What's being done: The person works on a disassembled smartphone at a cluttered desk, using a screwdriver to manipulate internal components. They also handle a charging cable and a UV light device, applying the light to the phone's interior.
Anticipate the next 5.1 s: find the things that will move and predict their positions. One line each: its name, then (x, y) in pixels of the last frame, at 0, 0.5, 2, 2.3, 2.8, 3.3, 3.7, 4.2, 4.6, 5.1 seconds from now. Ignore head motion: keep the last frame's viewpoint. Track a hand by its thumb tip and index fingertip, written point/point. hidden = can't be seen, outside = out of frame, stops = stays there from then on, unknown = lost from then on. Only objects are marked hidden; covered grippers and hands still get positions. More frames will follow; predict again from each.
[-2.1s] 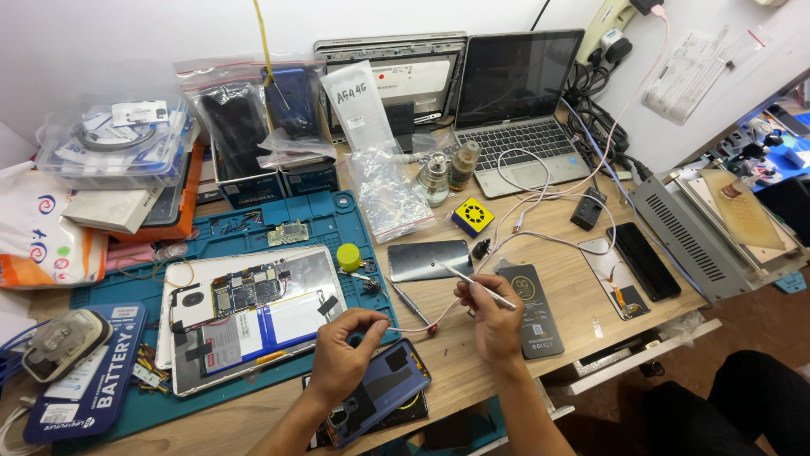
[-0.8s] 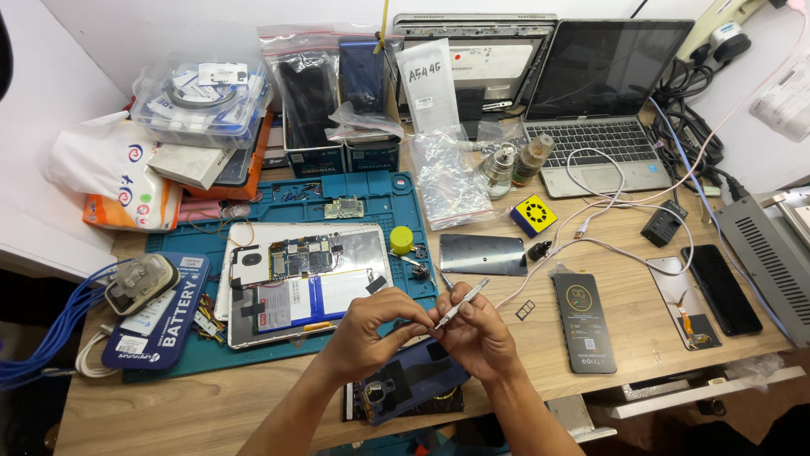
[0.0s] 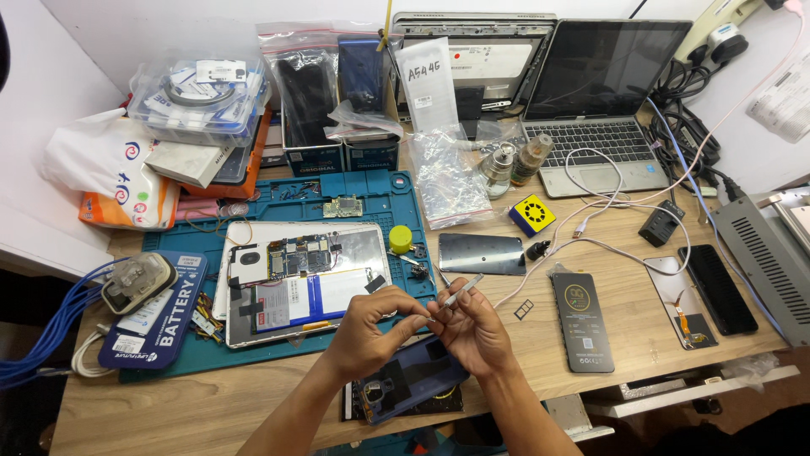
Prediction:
slim silver pen-shaped tool: (456, 296) (454, 300) (458, 304) (465, 301) (535, 300) (514, 313) (505, 320) stops
small thin dark phone part: (420, 319) (418, 319) (422, 325) (424, 324) (423, 323) (413, 303) (404, 298) (383, 275) (392, 281) (403, 286)
left hand: (425, 320)/(427, 318) (426, 322)/(430, 316) (427, 328)/(433, 324) (427, 328)/(433, 326) (428, 327)/(434, 323) (416, 305)/(419, 306) (413, 301)/(414, 300) (391, 280)/(389, 270) (400, 288)/(401, 277) (409, 293)/(410, 284)
right hand: (460, 295)/(454, 292) (456, 299)/(451, 295) (457, 306)/(454, 299) (468, 300)/(466, 292) (526, 300)/(521, 297) (502, 323)/(512, 289) (496, 328)/(509, 292) (496, 329)/(506, 291) (493, 332)/(507, 288) (488, 331)/(503, 287)

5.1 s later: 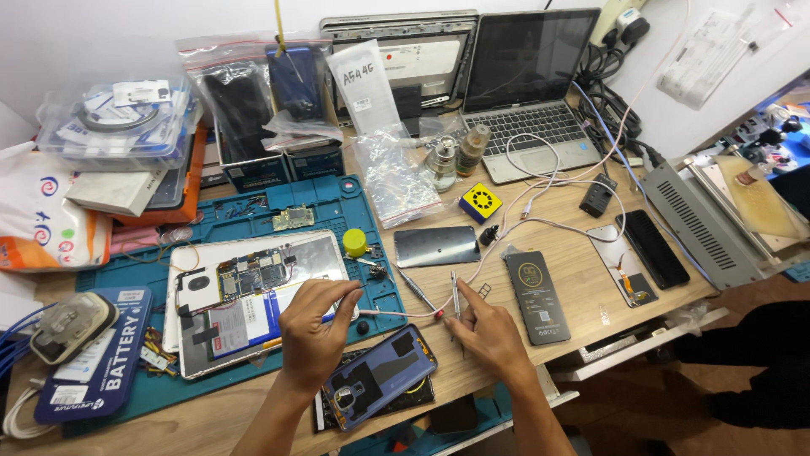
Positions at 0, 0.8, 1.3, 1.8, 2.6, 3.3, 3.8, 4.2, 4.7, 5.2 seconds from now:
slim silver pen-shaped tool: (458, 312) (476, 315) (519, 331) stops
yellow and blue UV lamp: (480, 203) (480, 203) (476, 199) (467, 191) (401, 286) (388, 288) stops
small thin dark phone part: (353, 289) (353, 291) (356, 298) (358, 298) (364, 308) stops
left hand: (360, 295)/(360, 286) (362, 297)/(362, 288) (370, 302)/(369, 292) (370, 301)/(370, 293) (373, 303)/(377, 300) (377, 306)/(379, 307) (379, 308)/(378, 311) (378, 309)/(377, 313) (382, 312)/(378, 307) (381, 312)/(379, 306)
right hand: (448, 321)/(458, 277) (467, 315)/(480, 271) (471, 216)/(475, 184) (463, 209)/(464, 175) (409, 313)/(382, 264) (403, 311)/(368, 254) (403, 309)/(367, 248) (405, 306)/(368, 241) (405, 310)/(370, 238) (406, 313)/(369, 241)

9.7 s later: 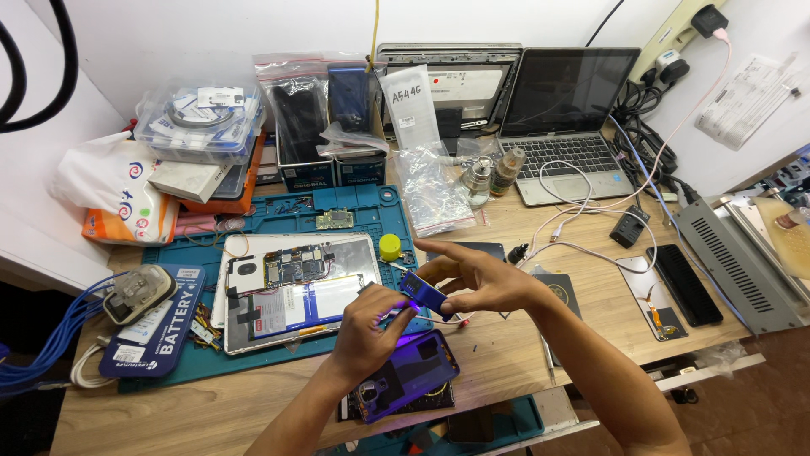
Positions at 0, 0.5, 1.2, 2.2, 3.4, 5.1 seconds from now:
yellow and blue UV lamp: (425, 294) (425, 294) (426, 295) (426, 296) (427, 295) (561, 254)
small thin dark phone part: (402, 309) (402, 309) (404, 309) (403, 310) (404, 311) (411, 430)
left hand: (418, 311)/(414, 308) (418, 311)/(414, 308) (420, 310)/(414, 310) (420, 312)/(415, 310) (420, 313)/(416, 310) (418, 427)/(420, 428)
right hand: (446, 310)/(415, 243) (444, 311)/(414, 244) (446, 312)/(416, 245) (447, 313)/(414, 246) (449, 314)/(416, 246) (569, 259)/(564, 213)

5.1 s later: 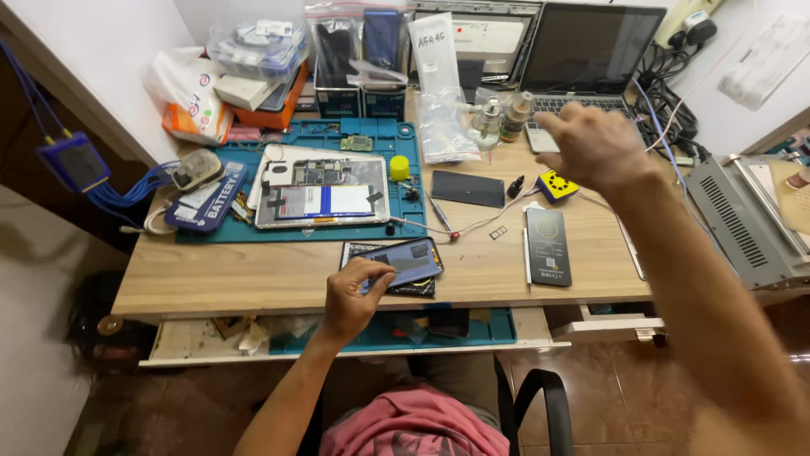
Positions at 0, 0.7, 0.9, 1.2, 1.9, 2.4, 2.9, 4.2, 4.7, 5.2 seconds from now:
small thin dark phone part: (386, 272) (391, 303) (398, 320) (420, 355) (426, 368) (441, 377) (442, 383) (438, 388) (437, 381) (432, 380)
left hand: (393, 272)/(394, 272) (403, 298)/(404, 296) (414, 315)/(413, 312) (432, 353)/(432, 348) (438, 372)/(436, 361) (441, 379)/(444, 376) (440, 383)/(441, 385) (439, 386)/(440, 393) (430, 382)/(437, 383) (427, 376)/(429, 386)

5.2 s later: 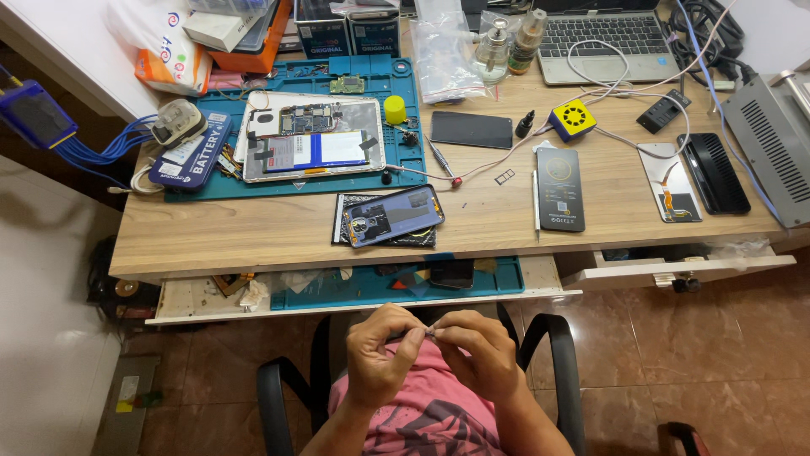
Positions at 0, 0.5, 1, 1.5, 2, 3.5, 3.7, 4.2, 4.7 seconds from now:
small thin dark phone part: (428, 331) (425, 327) (428, 326) (426, 328) (425, 310) (382, 137) (386, 140) (390, 145) (390, 146)
left hand: (421, 327)/(424, 337) (413, 324)/(424, 333) (422, 325)/(424, 328) (421, 327)/(423, 332) (421, 310)/(422, 316) (393, 132)/(392, 137) (394, 135)/(395, 139) (398, 142)/(399, 146) (398, 144)/(399, 148)
right hand: (440, 337)/(441, 337) (440, 333)/(437, 330) (436, 334)/(440, 324) (434, 335)/(438, 330) (429, 320)/(440, 318) (530, 166)/(532, 164) (512, 197)/(522, 178) (521, 207)/(535, 191) (528, 201)/(523, 181)

